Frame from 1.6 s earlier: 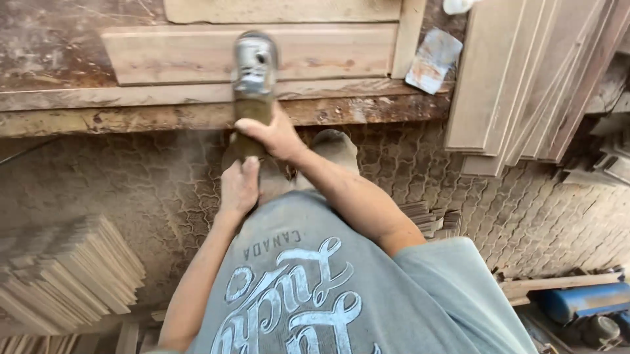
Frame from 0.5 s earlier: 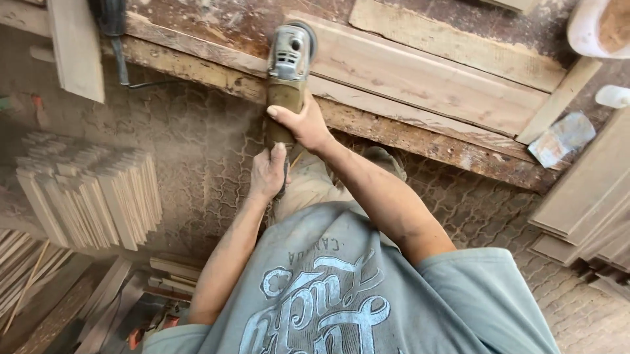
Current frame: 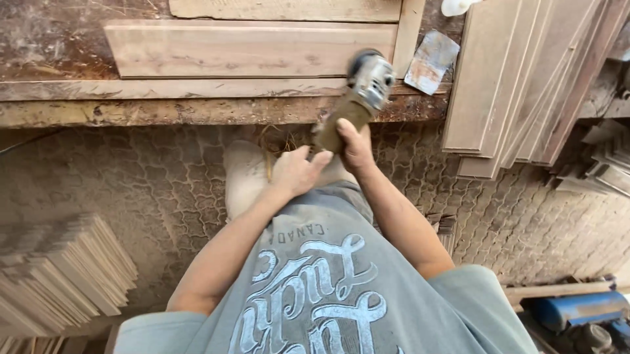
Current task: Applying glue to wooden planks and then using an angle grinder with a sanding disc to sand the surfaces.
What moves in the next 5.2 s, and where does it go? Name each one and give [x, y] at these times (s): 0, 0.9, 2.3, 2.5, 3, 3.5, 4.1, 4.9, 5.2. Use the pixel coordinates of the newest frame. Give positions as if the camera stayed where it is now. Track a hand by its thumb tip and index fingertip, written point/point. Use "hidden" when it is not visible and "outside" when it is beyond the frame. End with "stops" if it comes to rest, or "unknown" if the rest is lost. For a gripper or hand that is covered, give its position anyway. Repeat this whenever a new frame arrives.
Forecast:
angle grinder with olive body: [354, 104] [157, 118] [122, 123] [207, 114] [179, 116] [319, 106] [139, 107] [154, 156] [166, 188]
pale wooden plank: [251, 49] [251, 49] [251, 49] [251, 49] [251, 49] [251, 49] [251, 49] [251, 49] [223, 6]
left hand: [331, 153]/[310, 160] [174, 173]/[197, 197] [142, 178]/[177, 205] [207, 177]/[215, 192] [199, 173]/[219, 192] [290, 153]/[287, 162] [164, 161]/[193, 183] [184, 168]/[150, 145] [189, 192]/[177, 189]
right hand: [336, 119]/[339, 110] [141, 147]/[155, 127] [106, 158]/[120, 135] [190, 147]/[200, 135] [162, 150]/[172, 123] [312, 115]/[314, 106] [119, 145]/[131, 116] [232, 101]/[220, 81] [227, 21]/outside

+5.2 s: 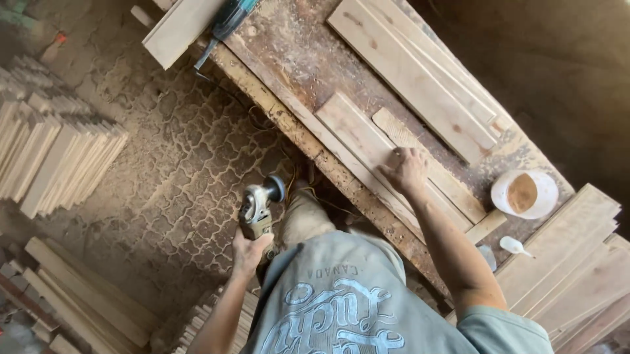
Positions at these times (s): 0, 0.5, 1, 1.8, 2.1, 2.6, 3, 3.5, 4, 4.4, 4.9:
angle grinder with olive body: [258, 216] [241, 203] [222, 191] [204, 177] [207, 182] [209, 195] [245, 220] [338, 193] [284, 152] [355, 208] [390, 232]
pale wooden plank: [389, 165] [381, 164] [383, 165] [247, 81] stops
wooden plank with dark knots: [408, 81] [408, 81] [408, 81] [379, 78] [386, 91] [351, 143] [365, 165] [362, 172] stops
left hand: [276, 235]/[258, 221] [259, 217]/[244, 212] [238, 203]/[224, 197] [209, 193]/[206, 186] [211, 193]/[207, 188] [222, 210]/[209, 198] [254, 246]/[241, 226] [311, 231]/[301, 214] [259, 193]/[260, 214] [321, 241]/[309, 244] [359, 257]/[344, 256]
right hand: [378, 168]/[395, 153] [383, 168]/[397, 146] [371, 169]/[380, 165] [364, 92]/[397, 64] [381, 109]/[403, 96] [341, 152]/[359, 148] [364, 173]/[376, 172] [322, 199]/[329, 191] [274, 155]/[279, 152] [351, 211]/[354, 207] [377, 237]/[380, 229]

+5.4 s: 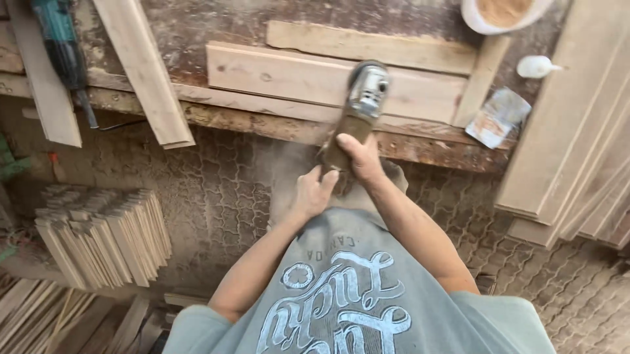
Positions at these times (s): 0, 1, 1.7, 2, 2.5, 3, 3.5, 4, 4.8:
angle grinder with olive body: [356, 116] [233, 107] [394, 124] [273, 114] [247, 116] [429, 138] [253, 116] [311, 126] [270, 114]
left hand: [338, 176]/[329, 179] [235, 164]/[254, 189] [366, 175]/[351, 178] [269, 170]/[269, 180] [247, 171]/[253, 192] [394, 184]/[371, 185] [256, 175]/[266, 194] [302, 183]/[300, 192] [281, 168]/[285, 183]
right hand: [336, 138]/[342, 130] [212, 134]/[231, 118] [375, 140]/[382, 131] [247, 137]/[260, 121] [225, 144]/[241, 129] [409, 152]/[414, 144] [228, 146]/[239, 127] [287, 155]/[297, 138] [257, 144]/[259, 128]

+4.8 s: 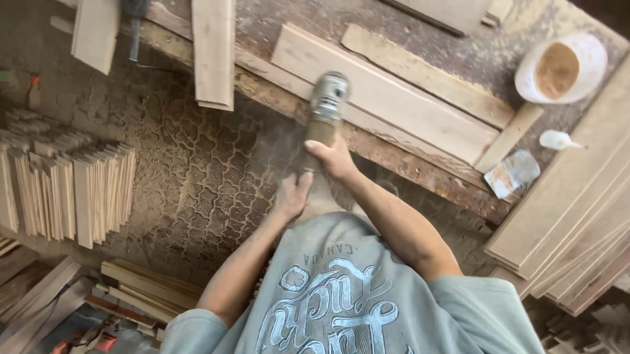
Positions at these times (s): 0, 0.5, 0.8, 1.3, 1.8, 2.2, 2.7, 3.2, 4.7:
angle grinder with olive body: [324, 122] [455, 145] [490, 161] [428, 116] [466, 146] [467, 197] [439, 227] [441, 223] [466, 179]
wooden plank with dark knots: [384, 95] [418, 105] [406, 106] [246, 3] outside [351, 72] stops
short wooden plank: [438, 12] [438, 12] [438, 12] [438, 12] [438, 12] outside [451, 3] [436, 25] [527, 155]
left hand: [317, 174]/[312, 189] [349, 54]/[333, 48] [348, 83]/[344, 78] [220, 93]/[206, 102] [287, 73]/[262, 53] outside [333, 12]/outside [329, 15]/[292, 9] [430, 224]/[433, 187]
right hand: [306, 146]/[311, 132] [418, 164]/[433, 138] [461, 171]/[468, 150] [399, 143]/[401, 116] [434, 156]/[445, 135] [430, 203]/[438, 177] [421, 227]/[431, 210] [420, 222]/[429, 202] [427, 204]/[438, 188]

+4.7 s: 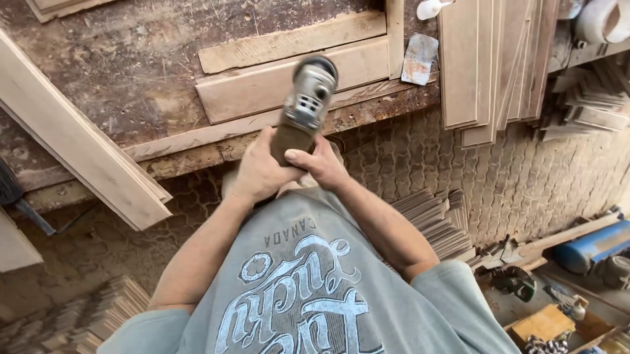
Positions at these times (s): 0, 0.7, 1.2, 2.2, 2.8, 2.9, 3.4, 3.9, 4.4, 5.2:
angle grinder with olive body: [302, 113] [263, 120] [340, 107] [258, 115] [289, 113] [306, 113] [339, 97] [240, 112] [197, 126] [234, 122]
short wooden plank: [290, 81] [290, 81] [221, 89] [269, 71] stops
left hand: [302, 173]/[284, 139] [301, 165]/[274, 147] [198, 97]/[137, 108] [275, 177]/[273, 184] [289, 172]/[285, 179] [305, 170]/[299, 176] [337, 151]/[329, 162] [259, 170]/[258, 181] [220, 183]/[238, 200] [253, 179]/[255, 190]
right hand: [286, 159]/[289, 137] [290, 170]/[281, 127] [322, 144]/[319, 124] [242, 146]/[244, 128] [277, 141]/[283, 123] [294, 140]/[300, 122] [330, 121]/[333, 105] [228, 144]/[228, 127] [193, 157]/[200, 135] [225, 153]/[228, 135]

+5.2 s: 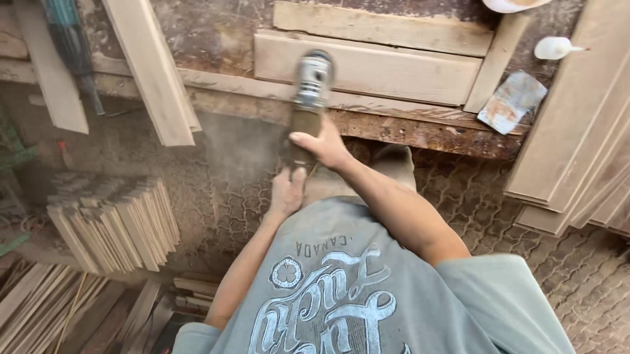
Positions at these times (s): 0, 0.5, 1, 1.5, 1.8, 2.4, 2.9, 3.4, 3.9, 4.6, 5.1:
angle grinder with olive body: [308, 108] [334, 119] [393, 130] [257, 122] [344, 135] [287, 97] [464, 146] [485, 131] [409, 94] [497, 147] [473, 207]
short wooden plank: [366, 69] [366, 69] [366, 69] [366, 69] [366, 69] [366, 69] [366, 69] [370, 56] [116, 57] [269, 187] [269, 187]
left hand: [307, 170]/[305, 178] [323, 178]/[312, 183] [368, 186]/[351, 185] [267, 177]/[277, 194] [322, 192]/[316, 191] [287, 159]/[297, 182] [382, 142]/[371, 144] [306, 56]/[296, 44] [189, 130]/[170, 121] outside outside
right hand: [290, 139]/[298, 120] [309, 151]/[321, 130] [369, 154]/[376, 139] [245, 154]/[259, 134] [312, 164]/[319, 149] [273, 134]/[278, 114] [437, 160]/[436, 137] [459, 145]/[460, 115] [394, 109]/[388, 81] [466, 160]/[484, 133] [456, 215]/[456, 183]

